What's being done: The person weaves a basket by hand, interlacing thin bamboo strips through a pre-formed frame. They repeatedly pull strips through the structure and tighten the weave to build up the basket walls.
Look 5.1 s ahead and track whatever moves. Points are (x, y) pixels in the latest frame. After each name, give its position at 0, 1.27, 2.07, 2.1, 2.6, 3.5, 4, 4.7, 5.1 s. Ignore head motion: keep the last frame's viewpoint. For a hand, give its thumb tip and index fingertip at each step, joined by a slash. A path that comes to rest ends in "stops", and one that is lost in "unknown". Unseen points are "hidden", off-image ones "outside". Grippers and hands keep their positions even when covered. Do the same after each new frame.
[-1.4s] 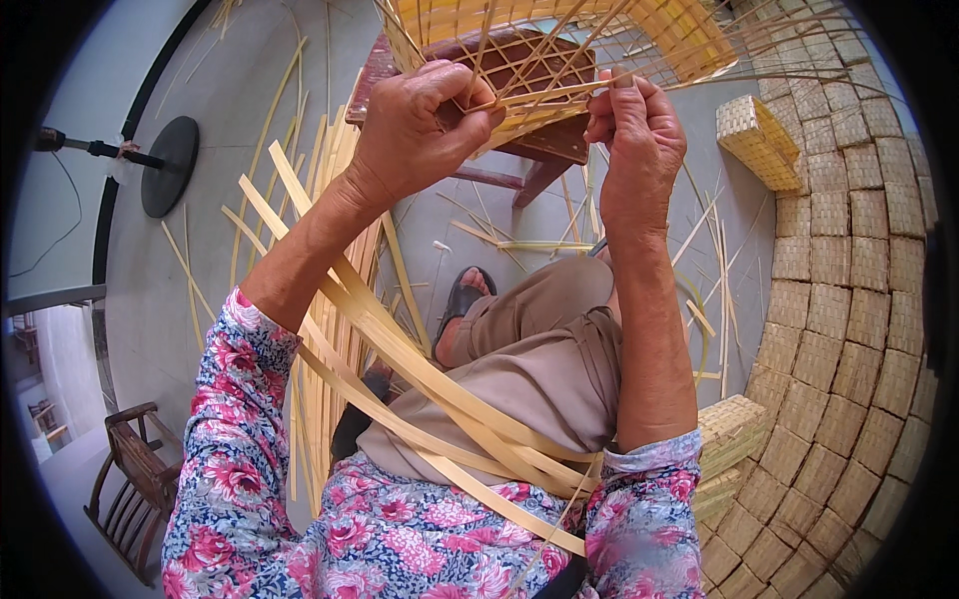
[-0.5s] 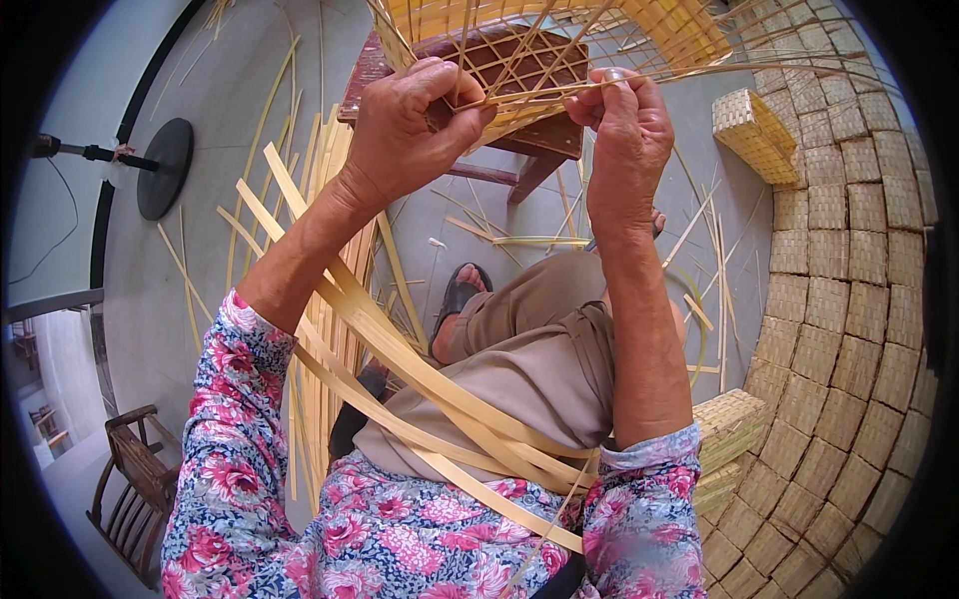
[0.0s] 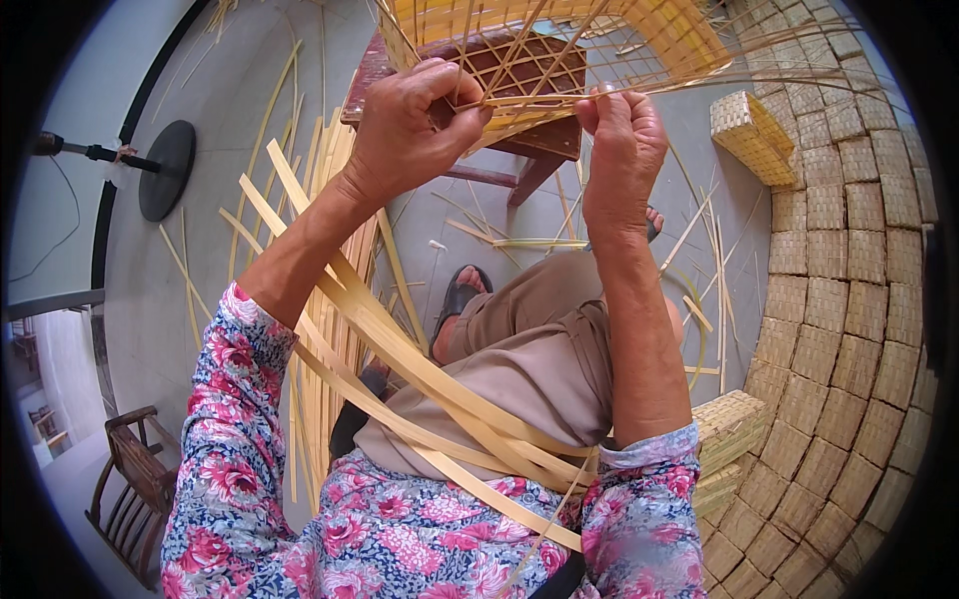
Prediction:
yellow woven bamboo basket: (547, 48) (543, 49) (560, 66) (562, 67) (562, 55) (572, 57) (595, 47) stops
left hand: (481, 108)/(471, 102) (471, 99)/(469, 91) (471, 122)/(468, 109) (471, 121)/(467, 108) (474, 104)/(484, 77) (408, 82)/(399, 68) (434, 55)/(397, 39) (427, 31)/(411, 4) (419, 55)/(404, 19)
right hand: (607, 86)/(597, 96) (592, 81)/(590, 93) (598, 90)/(588, 98) (597, 90)/(587, 99) (595, 86)/(582, 97) (531, 64)/(523, 95) (540, 65)/(532, 93) (531, 61)/(525, 87) (532, 75)/(525, 101)

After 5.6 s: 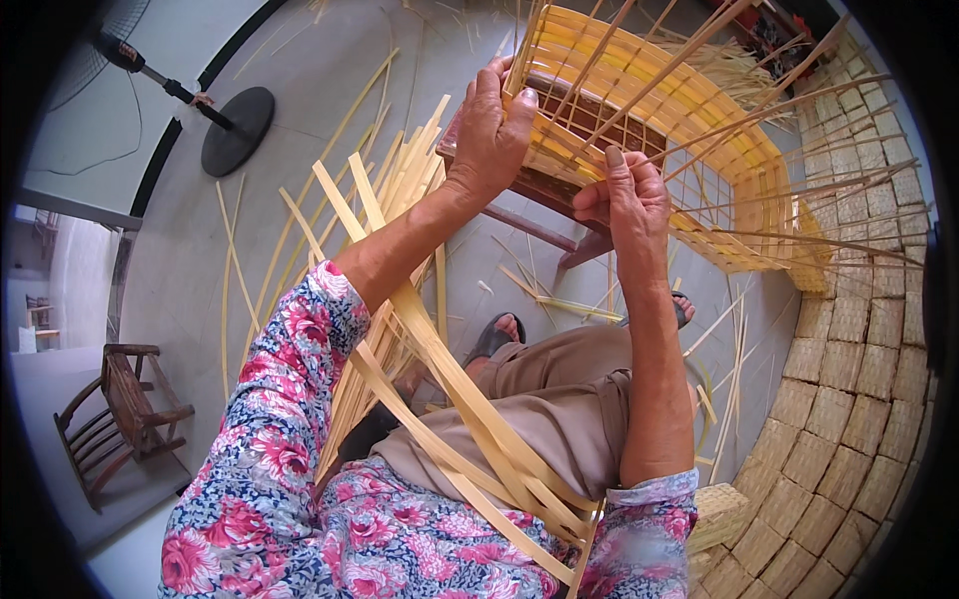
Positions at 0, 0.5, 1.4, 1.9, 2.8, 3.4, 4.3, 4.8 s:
left hand: (525, 94)/(512, 63) (525, 90)/(514, 62) (526, 92)/(515, 70) (530, 95)/(514, 70) (533, 92)/(515, 78) (531, 92)/(514, 80) (532, 97)/(522, 91) (529, 94)/(521, 90)
right hand: (616, 147)/(601, 167) (614, 149)/(600, 165) (617, 150)/(600, 167) (618, 151)/(601, 167) (610, 155)/(598, 162) (609, 153)/(596, 161) (597, 154)/(590, 158) (598, 155)/(590, 158)

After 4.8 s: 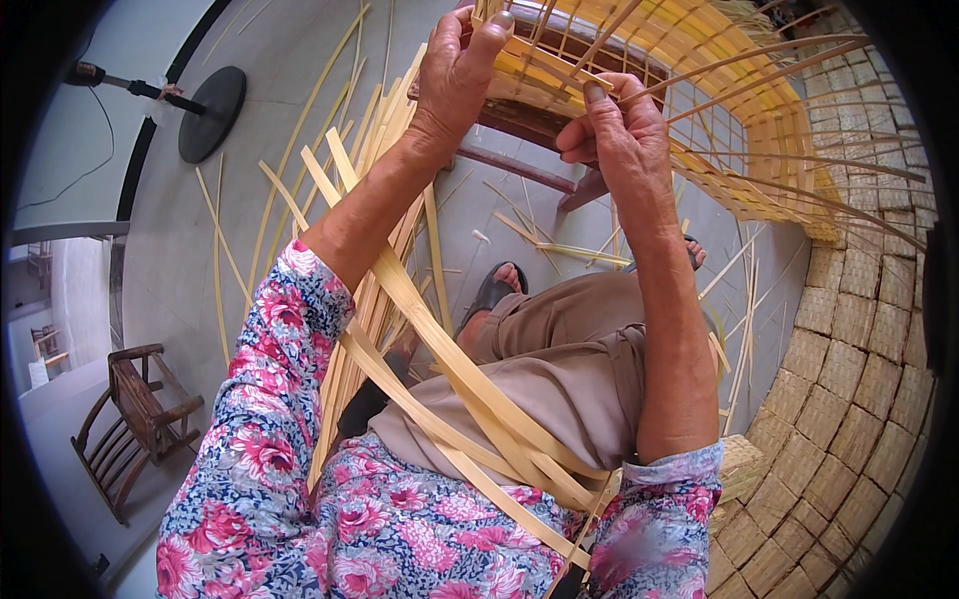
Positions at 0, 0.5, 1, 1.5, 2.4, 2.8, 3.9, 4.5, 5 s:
yellow woven bamboo basket: (659, 82) (665, 82) (659, 81) (660, 118) (641, 85) stops
bunch of wide bamboo strips: (442, 356) (442, 356) (442, 356) (462, 418) (540, 457) (544, 459) (593, 481) (618, 478) (581, 412)
single flat bamboo strip: hidden hidden hidden hidden (548, 451) (607, 421) (761, 391) (719, 389) hidden
left hand: (504, 21)/(497, 22) (507, 21)/(493, 16) (495, 31)/(464, 22) (456, 382)/(470, 350) (447, 434)/(462, 383) (435, 462)/(441, 433) (483, 445)/(547, 426) (552, 475)/(591, 458) (588, 337)/(588, 330)
right hand: (591, 83)/(582, 88) (608, 87)/(595, 86) (604, 102)/(598, 89) (642, 125)/(646, 91) (616, 457)/(621, 431) (612, 421)/(618, 415) (761, 413)/(762, 408) (677, 355)/(673, 344) (535, 387)/(543, 376)

